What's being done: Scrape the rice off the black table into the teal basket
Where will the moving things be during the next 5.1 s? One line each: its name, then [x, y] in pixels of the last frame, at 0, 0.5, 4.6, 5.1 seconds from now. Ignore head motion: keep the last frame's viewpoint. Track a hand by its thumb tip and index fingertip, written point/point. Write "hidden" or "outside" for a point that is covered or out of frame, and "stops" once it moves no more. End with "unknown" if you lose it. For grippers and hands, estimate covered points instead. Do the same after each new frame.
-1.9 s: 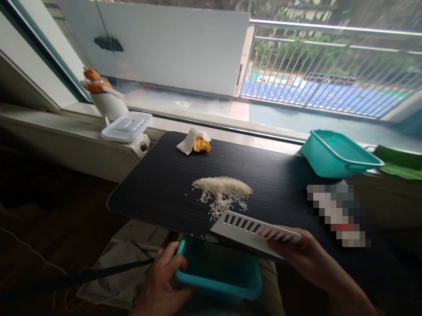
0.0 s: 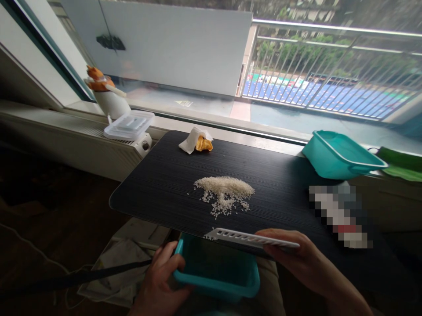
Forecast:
white slotted plastic scraper: [253, 239] [255, 236] [261, 187] [263, 209]
teal plastic basket: [218, 269] [217, 269] hidden [235, 276]
pile of white rice: [224, 187] [224, 187] [224, 187] [230, 202]
right hand: [263, 242]/[253, 244] [266, 240]/[254, 240] [271, 196]/[262, 190] [282, 221]/[271, 211]

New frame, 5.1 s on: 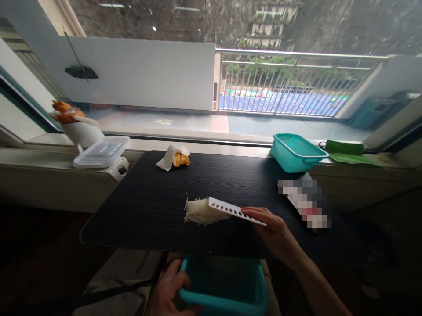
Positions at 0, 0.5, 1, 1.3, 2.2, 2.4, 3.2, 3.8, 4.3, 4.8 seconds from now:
white slotted plastic scraper: [236, 212] [276, 232] [278, 246] [284, 253] [253, 251] [270, 232] [272, 239] [261, 251] [250, 257] [252, 246]
left hand: [186, 299]/[184, 295] [191, 298]/[188, 296] [191, 299]/[187, 299] [190, 300]/[186, 300] stops
right hand: [253, 219]/[242, 212] [293, 244]/[283, 233] [296, 258]/[286, 249] [304, 266]/[294, 255] [274, 255]/[264, 255] [282, 243]/[273, 237] [290, 249]/[281, 242] [280, 254]/[268, 254] [266, 256]/[254, 257] [269, 251]/[257, 250]

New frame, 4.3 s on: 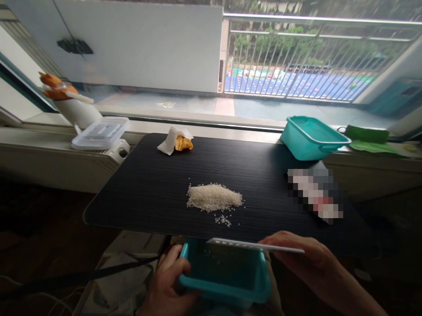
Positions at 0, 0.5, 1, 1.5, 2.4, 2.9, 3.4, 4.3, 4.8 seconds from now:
white slotted plastic scraper: [256, 246] [258, 235] [262, 233] [247, 231] [241, 222] [238, 239] [229, 224] [213, 229] [262, 218]
teal plastic basket: [224, 272] [225, 272] [226, 272] [224, 271] [215, 266] [209, 266] [202, 263] [198, 261] [211, 267]
left hand: [190, 280]/[187, 281] [189, 280]/[186, 282] [189, 280]/[187, 281] [189, 280]/[185, 282] [183, 277]/[179, 278] [178, 278]/[173, 281] [171, 278]/[165, 280] [170, 277]/[163, 279] [177, 282]/[172, 283]
right hand: [274, 246]/[260, 246] [277, 241]/[264, 240] [281, 242]/[270, 240] [267, 234]/[253, 234] [261, 231]/[249, 230] [258, 239]/[246, 240] [247, 228]/[236, 226] [232, 232]/[221, 231] [279, 229]/[270, 222]

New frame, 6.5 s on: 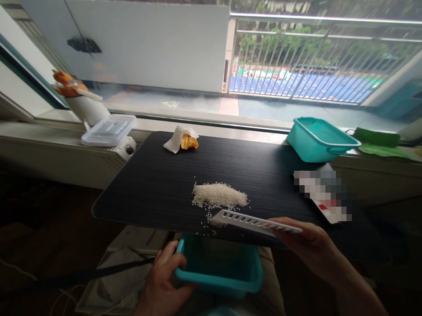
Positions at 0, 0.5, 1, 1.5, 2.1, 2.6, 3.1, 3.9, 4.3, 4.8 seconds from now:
white slotted plastic scraper: [255, 224] [278, 235] [249, 235] [239, 231] [239, 213] [229, 209] [235, 210] [236, 214] [225, 210] [210, 223]
teal plastic basket: [220, 265] [219, 266] [217, 265] [212, 262] [213, 262] [212, 261] [209, 261] [211, 262] [200, 257] [193, 255]
left hand: [186, 275]/[182, 276] [187, 274]/[182, 276] [186, 275]/[182, 278] [181, 272]/[176, 275] [181, 273]/[176, 275] [179, 273]/[175, 274] [178, 273]/[173, 274] [179, 273]/[175, 274] [172, 270]/[166, 272] [167, 268]/[160, 270]
right hand: [274, 229]/[264, 224] [301, 247]/[289, 239] [269, 239]/[257, 238] [258, 232]/[247, 231] [259, 221]/[249, 217] [245, 214]/[237, 211] [252, 219]/[244, 216] [253, 223]/[244, 220] [242, 219]/[233, 216] [229, 226]/[220, 226]

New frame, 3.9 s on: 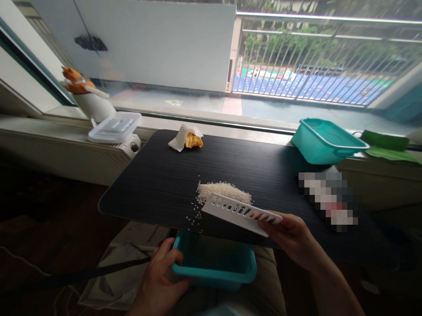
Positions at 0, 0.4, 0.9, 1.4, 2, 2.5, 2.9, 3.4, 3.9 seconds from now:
white slotted plastic scraper: [241, 213] [230, 209] [215, 222] [284, 214] [281, 222] [305, 234] [300, 241] [295, 227] [291, 230]
teal plastic basket: [214, 261] [203, 255] [197, 253] [228, 270] [239, 274] [239, 275] [238, 275] [236, 273] [235, 272]
left hand: [183, 270]/[179, 272] [175, 268]/[170, 269] [170, 265]/[163, 267] [190, 277]/[189, 276] [201, 278]/[200, 278] [201, 278]/[200, 278] [200, 277]/[199, 277] stops
right hand: [258, 223]/[249, 220] [248, 219]/[238, 216] [234, 226]/[225, 225] [300, 226]/[291, 218] [302, 234]/[291, 226] [327, 252]/[315, 239] [326, 259]/[314, 248] [317, 244]/[308, 234] [316, 246]/[306, 237]

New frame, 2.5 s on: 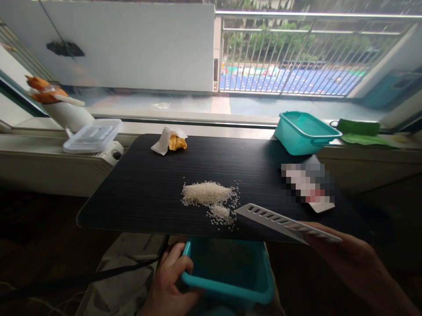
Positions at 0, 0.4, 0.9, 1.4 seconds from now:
white slotted plastic scraper: [284, 224] [279, 231] [274, 218] [271, 222]
right hand: [303, 239]/[294, 228] [301, 246]/[293, 236] [293, 232]/[286, 224] [292, 235]/[285, 227]

